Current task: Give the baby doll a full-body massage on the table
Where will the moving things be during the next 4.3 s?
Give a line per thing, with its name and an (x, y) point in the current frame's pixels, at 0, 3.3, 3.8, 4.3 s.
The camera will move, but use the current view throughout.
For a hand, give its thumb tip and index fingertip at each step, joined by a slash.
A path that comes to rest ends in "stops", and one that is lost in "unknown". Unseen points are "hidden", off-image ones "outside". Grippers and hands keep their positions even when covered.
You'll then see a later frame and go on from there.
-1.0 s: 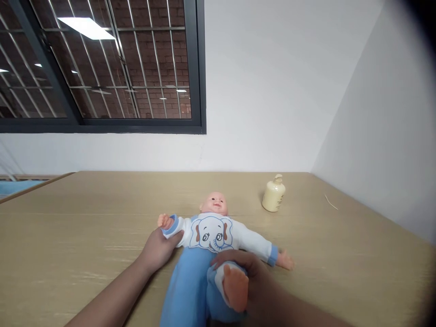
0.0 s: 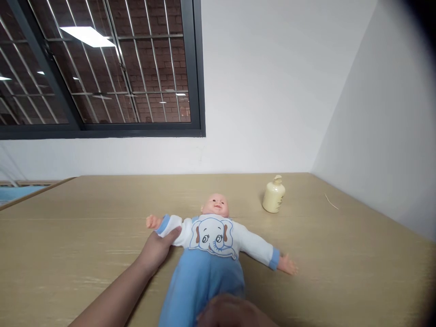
left hand: (180, 227)/(178, 225) (182, 233)/(180, 239) (163, 221)/(161, 212) (141, 226)/(162, 220)

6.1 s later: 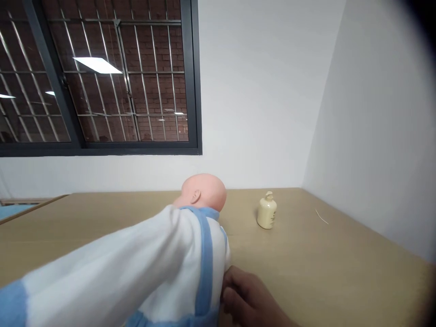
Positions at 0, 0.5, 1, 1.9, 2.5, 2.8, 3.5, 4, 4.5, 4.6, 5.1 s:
baby doll in blue and white outfit: (191, 277) (196, 280) (208, 269) (211, 268) (211, 270) (214, 272) (213, 272) (213, 272) (213, 274) (213, 274) (212, 280)
right hand: (224, 295)/(219, 298) (224, 287)/(210, 268) (234, 266)/(230, 248) (231, 276)/(238, 288) (229, 295)/(221, 280) (226, 288)/(227, 295) (222, 294)/(213, 276) (225, 294)/(217, 262) (226, 298)/(218, 265) (227, 300)/(218, 262) (226, 306)/(215, 270)

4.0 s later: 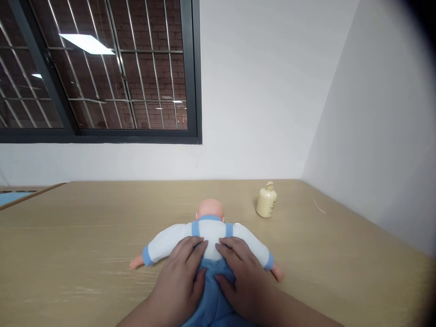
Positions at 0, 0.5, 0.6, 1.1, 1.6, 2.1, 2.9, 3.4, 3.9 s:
baby doll in blue and white outfit: (212, 258) (212, 260) (212, 259) (212, 265) (212, 271) (212, 273) (213, 273) (211, 269) (211, 261)
left hand: (199, 269)/(209, 244) (200, 270)/(211, 245) (198, 270)/(210, 241) (199, 279)/(212, 252) (198, 281)/(208, 243) (197, 284)/(209, 242) (197, 282)/(203, 239) (194, 259)/(184, 272) (201, 274)/(201, 268)
right hand: (223, 277)/(216, 249) (225, 281)/(217, 251) (225, 283)/(217, 248) (224, 289)/(214, 256) (225, 293)/(217, 250) (224, 297)/(217, 247) (222, 298)/(220, 240) (225, 281)/(228, 249) (225, 270)/(230, 233)

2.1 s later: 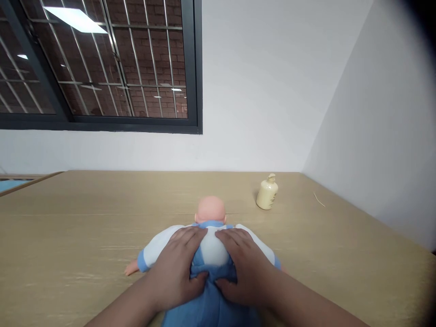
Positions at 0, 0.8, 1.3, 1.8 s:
baby doll in blue and white outfit: (212, 262) (212, 262) (211, 258) (211, 251)
left hand: (197, 272)/(209, 232) (197, 270)/(203, 229) (194, 249)/(183, 261) (201, 263)/(201, 257)
right hand: (223, 284)/(217, 237) (221, 286)/(220, 231) (224, 270)/(228, 239) (225, 259)/(230, 224)

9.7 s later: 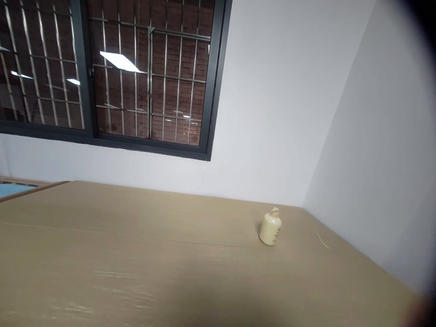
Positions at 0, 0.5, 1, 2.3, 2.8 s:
baby doll in blue and white outfit: hidden (258, 300) (228, 265) stops

